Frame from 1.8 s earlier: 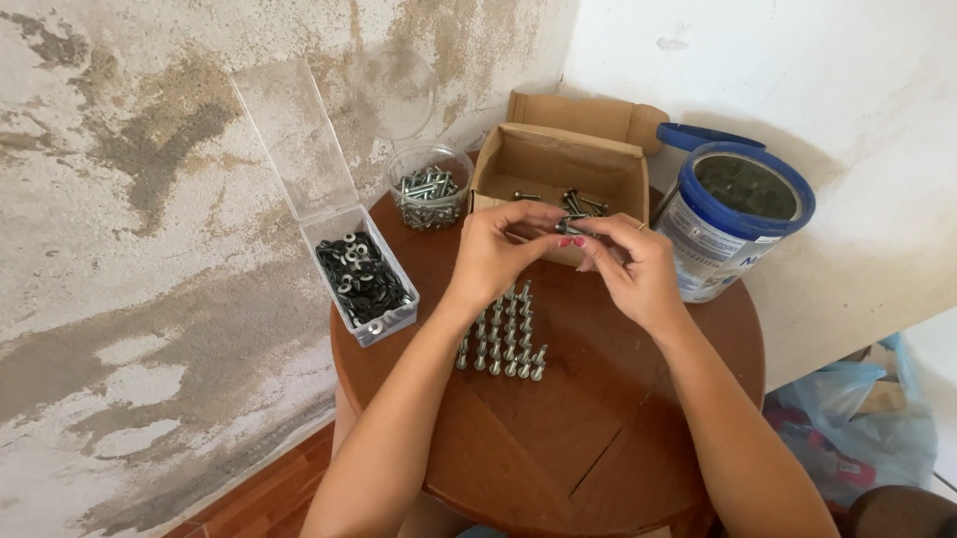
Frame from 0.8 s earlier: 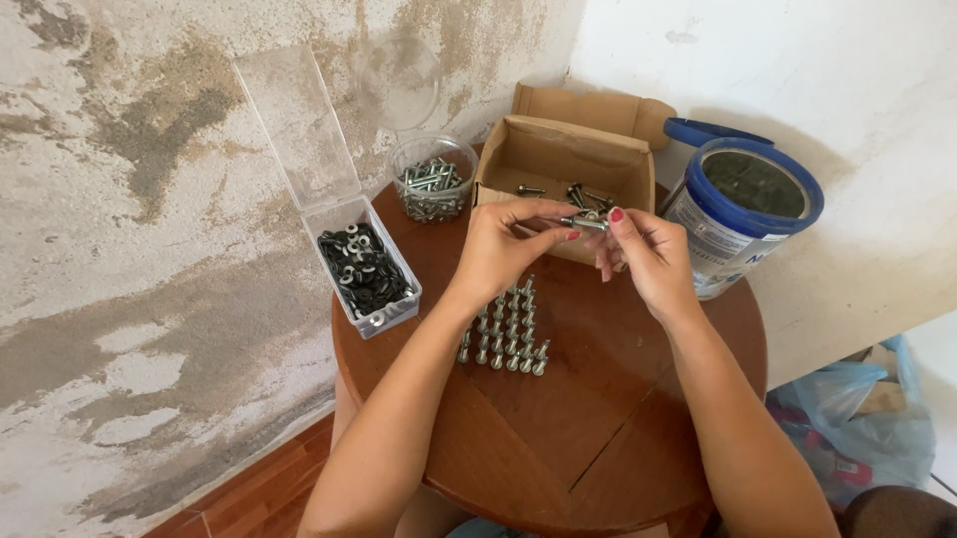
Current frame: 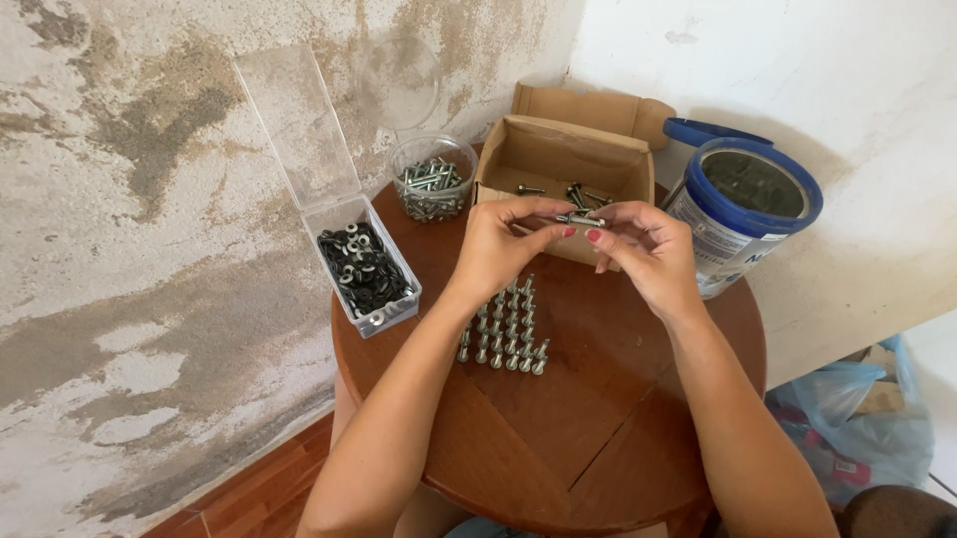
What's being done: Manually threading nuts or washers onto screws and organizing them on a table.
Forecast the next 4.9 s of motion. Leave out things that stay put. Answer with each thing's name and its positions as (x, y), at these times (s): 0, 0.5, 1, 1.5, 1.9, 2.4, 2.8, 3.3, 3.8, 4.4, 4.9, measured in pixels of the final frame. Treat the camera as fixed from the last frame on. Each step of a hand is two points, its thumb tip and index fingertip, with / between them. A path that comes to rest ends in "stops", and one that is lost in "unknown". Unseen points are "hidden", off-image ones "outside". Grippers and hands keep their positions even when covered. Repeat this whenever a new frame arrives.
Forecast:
silver hex-head screw: (586, 221) (587, 231) (585, 223) (586, 232) (584, 224) (587, 232) (583, 225) (583, 231) (529, 239) (405, 252) (469, 229)
black rubber-backed washer: (570, 218) (575, 229) (570, 221) (574, 230) (571, 222) (575, 232) (571, 225) (575, 230) (519, 240) (400, 255) (463, 230)
left hand: (572, 232)/(573, 207) (581, 241)/(584, 215) (571, 234)/(574, 209) (580, 242)/(584, 216) (575, 236)/(576, 210) (581, 244)/(584, 218) (572, 237)/(575, 212) (583, 240)/(587, 214) (531, 254)/(525, 228) (406, 270)/(400, 241) (470, 240)/(458, 215)
right hand: (592, 232)/(597, 216) (605, 215)/(597, 249) (591, 232)/(595, 216) (604, 214)/(595, 255) (592, 233)/(595, 215) (601, 217)/(589, 253) (591, 234)/(595, 214) (601, 220)/(590, 243) (538, 250)/(540, 228) (429, 240)/(430, 262) (484, 233)/(483, 211)

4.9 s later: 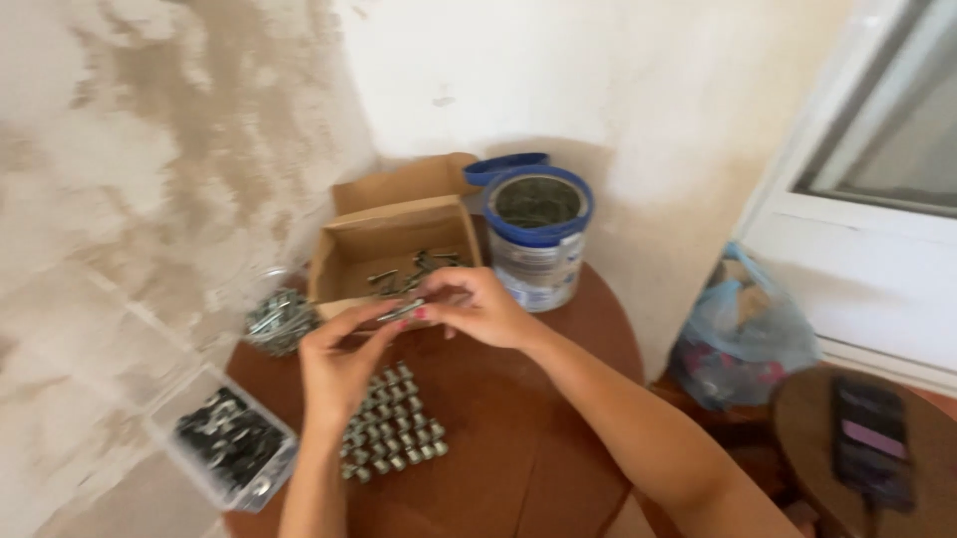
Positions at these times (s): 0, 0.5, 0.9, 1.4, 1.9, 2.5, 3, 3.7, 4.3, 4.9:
silver hex-head screw: (404, 311) (493, 298) (506, 291) (511, 287) (511, 296) (503, 292) (511, 293) (512, 297) (505, 293) (506, 292)
black rubber-backed washer: (399, 312) (490, 298) (502, 291) stops
left hand: (405, 320)/(392, 301) (502, 308)/(501, 285) (510, 299)/(510, 276) (507, 298)/(507, 273) (515, 306)/(515, 282) (510, 299)/(510, 278) (515, 303)/(516, 280) (518, 306)/(520, 282) (514, 303)/(516, 281) (511, 299)/(511, 277)
right hand: (417, 312)/(416, 293) (509, 296)/(504, 298) (522, 295)/(518, 288) (520, 295)/(521, 281) (523, 281)/(521, 308) (523, 293)/(517, 292) (524, 278)/(516, 303) (524, 283)/(523, 317) (520, 290)/(515, 296) (523, 296)/(519, 284)

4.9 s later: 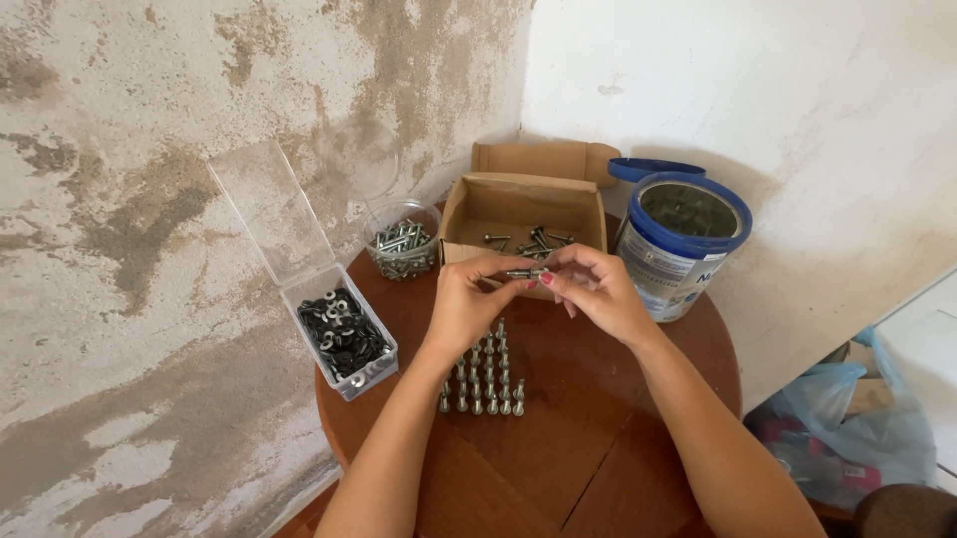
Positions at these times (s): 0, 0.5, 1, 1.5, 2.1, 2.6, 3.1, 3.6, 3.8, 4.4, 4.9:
right hand: (547, 278)/(543, 266) (549, 263)/(542, 291) (543, 277)/(538, 274) (546, 264)/(537, 291) (544, 275)/(535, 282) (547, 263)/(552, 307) (553, 262)/(548, 279) (547, 281)/(529, 273) stops

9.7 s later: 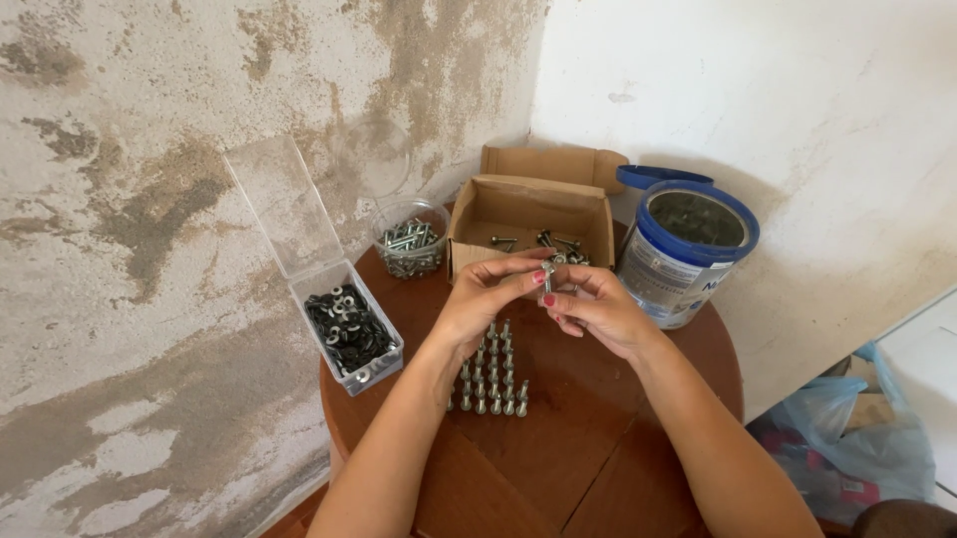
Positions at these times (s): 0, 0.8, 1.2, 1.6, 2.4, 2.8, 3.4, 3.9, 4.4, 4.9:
silver hex-head screw: (547, 278) (546, 285) (554, 284) (546, 287) (571, 241) hidden hidden hidden hidden hidden
black rubber-backed washer: (547, 269) (549, 273) (554, 278) (548, 274) (571, 235) hidden hidden hidden hidden hidden
silver hex-head screw: (522, 390) (522, 390) (522, 390) (522, 390) (522, 390) (522, 390) (523, 390) (555, 305) (542, 262) (542, 260)
left hand: (546, 276)/(547, 261) (548, 279)/(549, 264) (554, 285)/(555, 269) (546, 279)/(545, 260) (537, 269)/(530, 242) (557, 340)/(564, 326) (530, 387)/(546, 374) (556, 299)/(561, 287) (533, 266)/(526, 244) (380, 285)/(379, 261)
right hand: (543, 299)/(540, 292) (544, 294)/(530, 285) (541, 306)/(540, 291) (545, 297)/(535, 288) (569, 254)/(568, 257) (574, 246)/(568, 241) (567, 256)/(562, 248) (561, 261)/(552, 256) (560, 268)/(552, 266) (558, 264)/(549, 267)

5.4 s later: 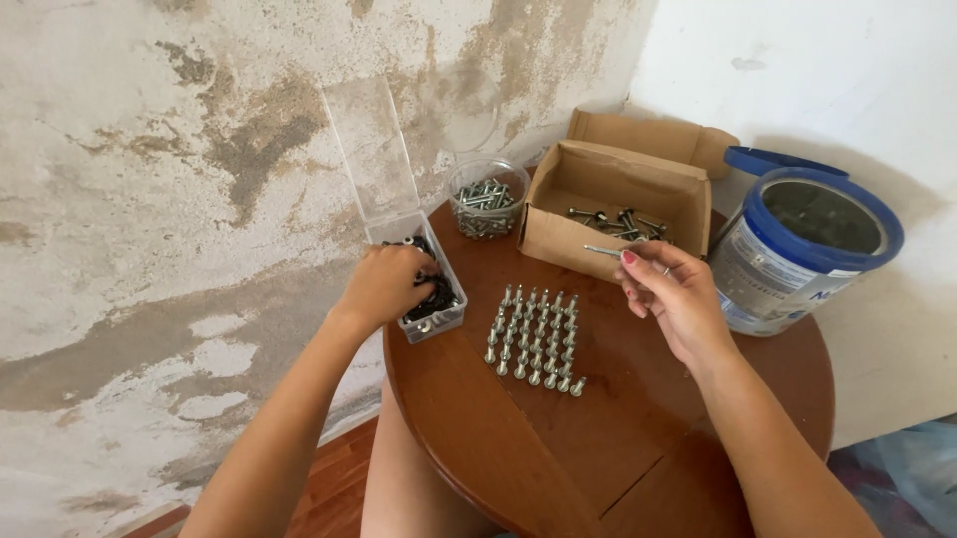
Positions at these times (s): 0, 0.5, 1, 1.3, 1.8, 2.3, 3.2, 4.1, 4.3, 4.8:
silver hex-head screw: (607, 251) (612, 249) (617, 252) (641, 237) (633, 234) (627, 234) (619, 241) (621, 252) (623, 251) (621, 244)
black rubber-backed washer: hidden hidden (514, 252) (625, 231) (609, 226) (605, 228) (600, 232) (604, 248) stops
left hand: (429, 285)/(434, 274) (426, 289)/(432, 283) (518, 263)/(512, 248) (627, 247)/(614, 226) (609, 239)/(601, 220) (606, 239)/(601, 221) (605, 244)/(602, 219) (607, 257)/(607, 234) (611, 258)/(610, 232) (607, 254)/(604, 226)
right hand: (627, 256)/(624, 254) (633, 256)/(627, 251) (636, 255)/(628, 247) (657, 239)/(650, 236) (654, 241)/(651, 234) (651, 241)/(650, 236) (630, 255)/(631, 241) (643, 244)/(631, 273) (646, 240)/(629, 270) (631, 255)/(632, 236)

